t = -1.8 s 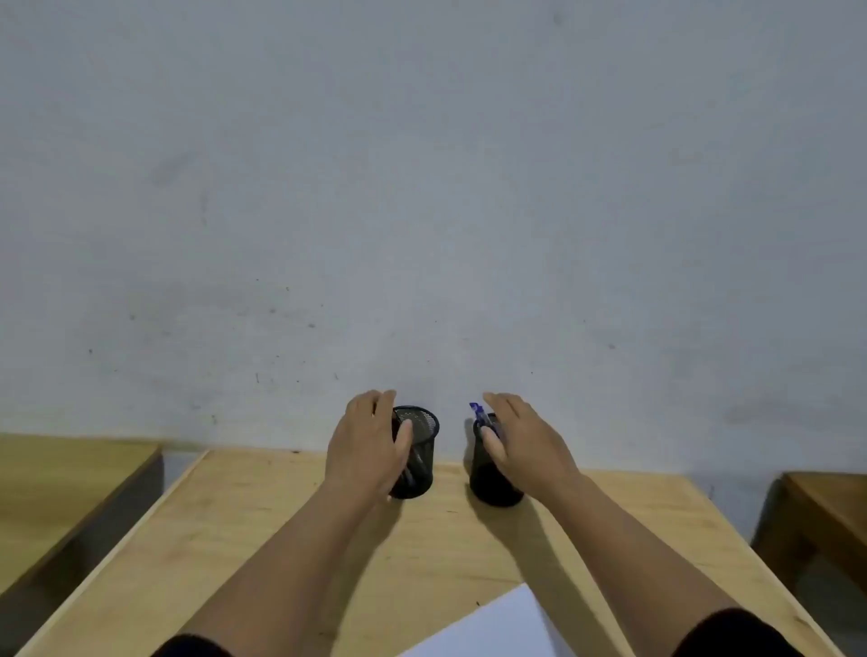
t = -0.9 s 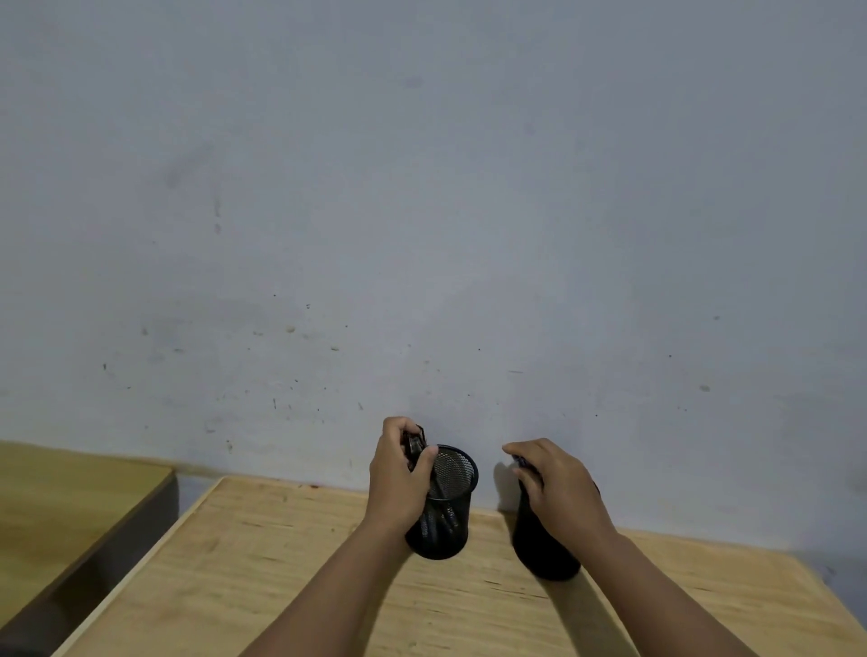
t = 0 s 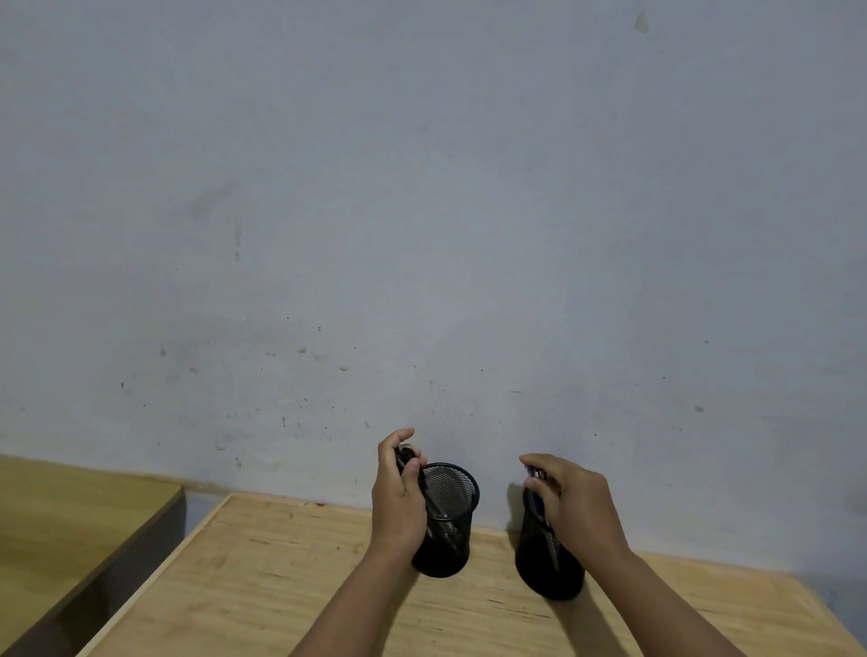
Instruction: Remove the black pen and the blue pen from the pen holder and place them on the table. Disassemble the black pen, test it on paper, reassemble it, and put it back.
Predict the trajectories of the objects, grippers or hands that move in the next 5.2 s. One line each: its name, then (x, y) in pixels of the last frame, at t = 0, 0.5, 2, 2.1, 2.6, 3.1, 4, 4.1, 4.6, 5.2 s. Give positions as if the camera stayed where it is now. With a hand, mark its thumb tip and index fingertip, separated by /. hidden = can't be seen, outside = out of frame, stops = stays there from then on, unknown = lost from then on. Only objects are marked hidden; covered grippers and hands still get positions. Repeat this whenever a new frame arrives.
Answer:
black gel pen with white label: hidden hidden (422, 601) (430, 602) (449, 601) stops
pair of blue gel pens: (545, 515) (546, 518) (586, 632) (580, 637) (564, 652) outside stops
left hand: (414, 454)/(419, 430) (428, 472)/(431, 449) (375, 582)/(367, 563) (383, 585)/(369, 570) (387, 624)/(389, 607) outside/(383, 639) outside outside outside outside
right hand: (532, 479)/(522, 457) (535, 479)/(526, 458) (630, 612)/(641, 595) (629, 620)/(639, 598) (548, 642)/(543, 618) outside outside outside outside outside

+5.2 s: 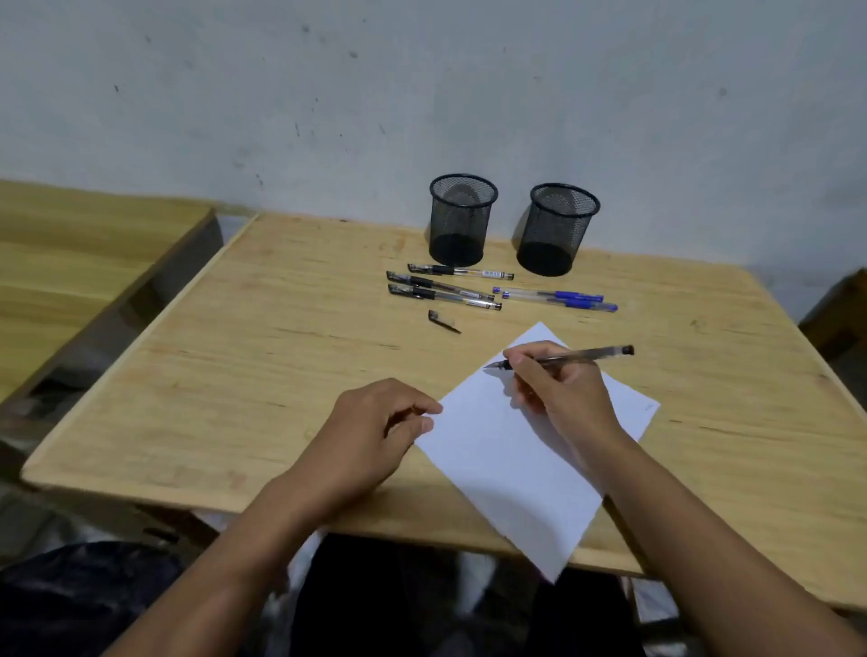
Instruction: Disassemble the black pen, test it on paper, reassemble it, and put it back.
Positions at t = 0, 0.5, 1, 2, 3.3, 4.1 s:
black gel pen: (561, 358) (533, 358) (501, 403) (504, 404) (584, 334) (560, 339)
clear pen cap with black clip: (443, 321) (443, 321) (443, 321) (443, 321) (452, 319) (479, 345)
white sheet of paper: (534, 442) (548, 422) stops
left hand: (429, 420)/(444, 412) (432, 445)/(447, 416) (429, 443)/(450, 415) (430, 443)/(451, 414) (446, 322)/(445, 311) (477, 343)/(488, 342)
right hand: (513, 356)/(502, 360) (483, 374)/(482, 385) (453, 430)/(448, 442) (452, 428)/(447, 441) (545, 321)/(539, 329) (521, 332)/(521, 343)

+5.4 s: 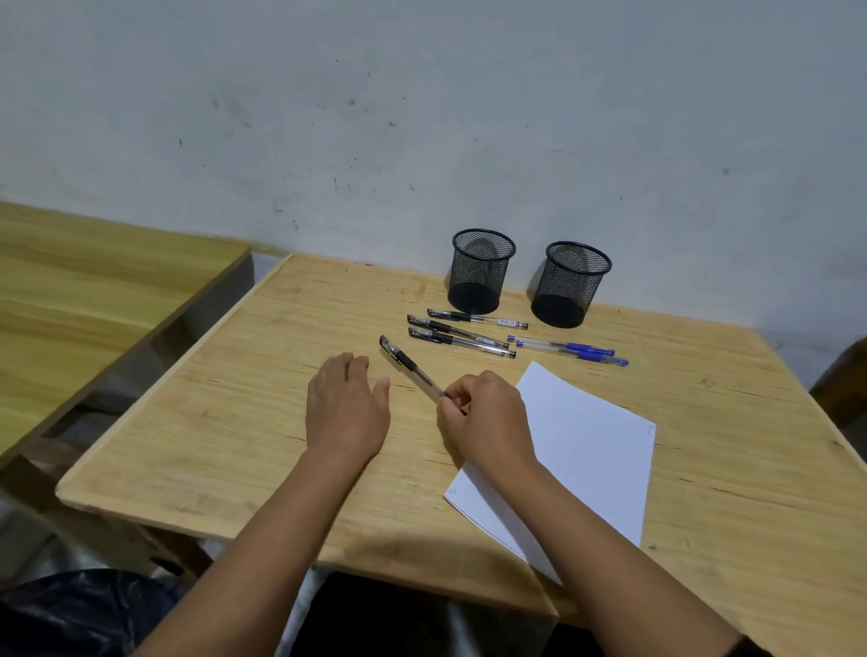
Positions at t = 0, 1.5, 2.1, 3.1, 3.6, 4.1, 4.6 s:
black gel pen: (420, 375) hidden hidden (410, 353) stops
black gel pen: (462, 343) (464, 339) (485, 321) (655, 397) (603, 434) (531, 433) (525, 444)
left hand: (380, 374)/(359, 354) (437, 333)/(434, 317) (440, 314)/(447, 309) (478, 396)/(484, 393) (461, 431)/(481, 416) (452, 488)/(463, 471) (457, 487)/(464, 472)
right hand: (445, 389)/(444, 394) (483, 347)/(482, 336) (502, 326)/(506, 326) (613, 376)/(595, 379) (540, 431)/(533, 424) (487, 460)/(483, 474) (474, 472)/(468, 482)

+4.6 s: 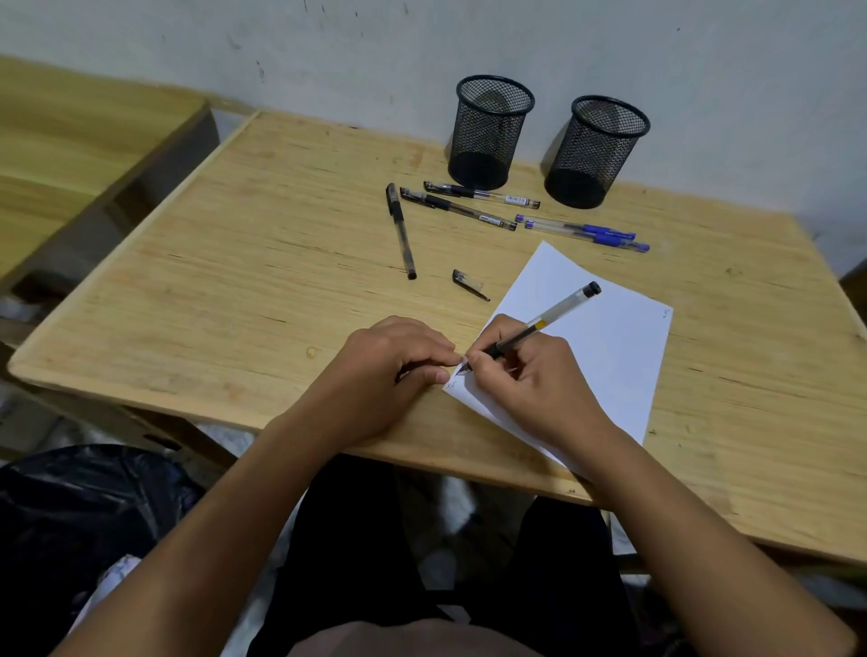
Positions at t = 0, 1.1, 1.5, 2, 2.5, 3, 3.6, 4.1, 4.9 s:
black gel pen: (530, 328) (553, 315) (629, 297) (621, 268) (617, 266) (468, 265) (435, 242) (415, 239) (423, 244)
clear pen cap with black clip: (470, 284) (470, 284) (471, 286) (486, 269) (500, 303) hidden hidden hidden hidden
left hand: (453, 371)/(460, 358) (449, 363)/(460, 348) (461, 273)/(473, 258) (467, 262)/(479, 258) (490, 303)/(510, 304) (412, 215)/(441, 202) (384, 241)/(361, 218) (382, 244)/(361, 221) (426, 197)/(437, 188)
right hand: (471, 357)/(464, 367) (488, 335)/(480, 348) (568, 287)/(543, 277) (553, 266)/(548, 269) (540, 273)/(537, 284) (486, 321)/(483, 318) (446, 266)/(443, 253) (416, 249)/(426, 251) (482, 212)/(476, 203)

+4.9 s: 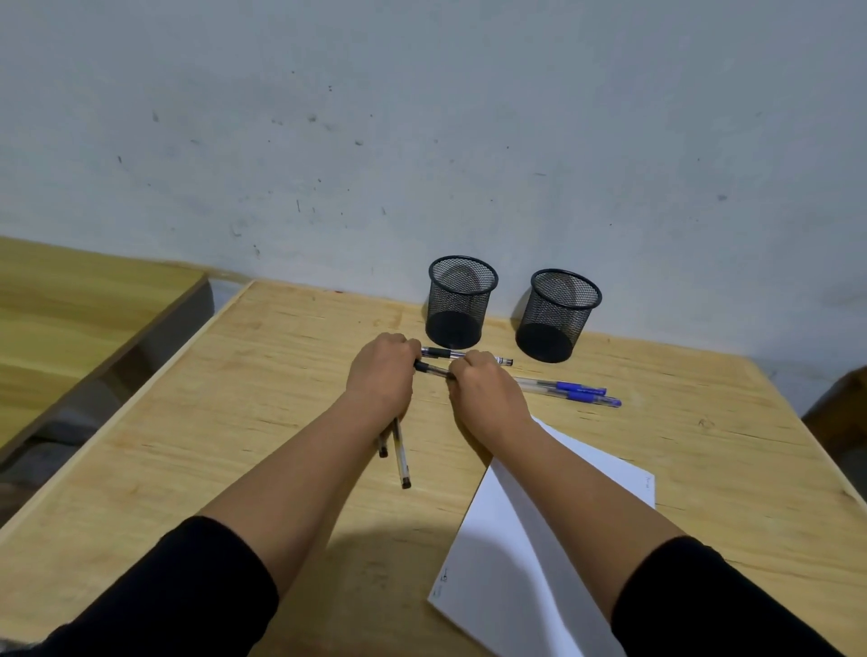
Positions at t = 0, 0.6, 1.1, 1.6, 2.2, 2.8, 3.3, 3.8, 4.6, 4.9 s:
black gel pen: (444, 373) (537, 380) (578, 431) (618, 449) (558, 508) (511, 513) (514, 511) (521, 504) (602, 474) (583, 470)
clear pen cap with black clip: hidden hidden hidden (464, 470) (449, 476) (449, 476) (449, 476) (449, 476) (462, 453) (485, 469)
left hand: (405, 362)/(415, 352) (474, 389)/(488, 372) (499, 434)/(512, 420) (465, 463)/(471, 448) (444, 577)/(449, 550) (436, 589)/(440, 578) (438, 588)/(440, 577) (434, 584)/(438, 573) (457, 451)/(456, 439) (477, 464)/(482, 457)
right hand: (458, 375)/(453, 364) (501, 373)/(494, 372) (543, 416)/(533, 423) (576, 433)/(557, 432) (504, 515)/(495, 529) (469, 536)/(468, 556) (472, 538)/(466, 555) (476, 526)/(472, 542) (553, 461)/(554, 468) (543, 459)/(545, 473)

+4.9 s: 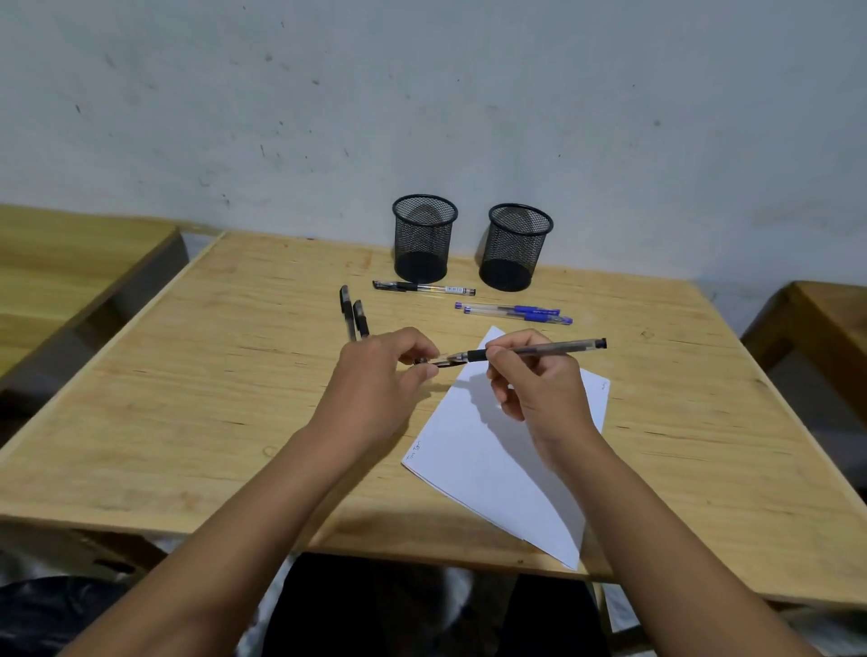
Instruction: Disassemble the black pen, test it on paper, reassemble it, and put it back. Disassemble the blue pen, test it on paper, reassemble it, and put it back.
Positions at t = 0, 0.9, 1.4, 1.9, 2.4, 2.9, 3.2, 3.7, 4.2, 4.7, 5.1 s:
black gel pen: (522, 351) (431, 367) (465, 363) (540, 335) (818, 473) outside outside hidden hidden hidden hidden
left hand: (434, 359)/(439, 354) (391, 314)/(417, 289) (435, 300)/(436, 274) (507, 299)/(483, 276) (734, 418)/(692, 376) (855, 592)/(810, 547) (866, 597)/(815, 554) outside/(837, 536) (728, 332)/(684, 306) (431, 259)/(413, 248) (386, 280)/(384, 274)
right hand: (489, 348)/(489, 355) (453, 398)/(446, 389) (459, 342)/(454, 314) (546, 308)/(547, 303) (847, 433)/(852, 423) outside outside outside (822, 386)/(844, 345) (504, 281)/(512, 256) (446, 283)/(447, 267)

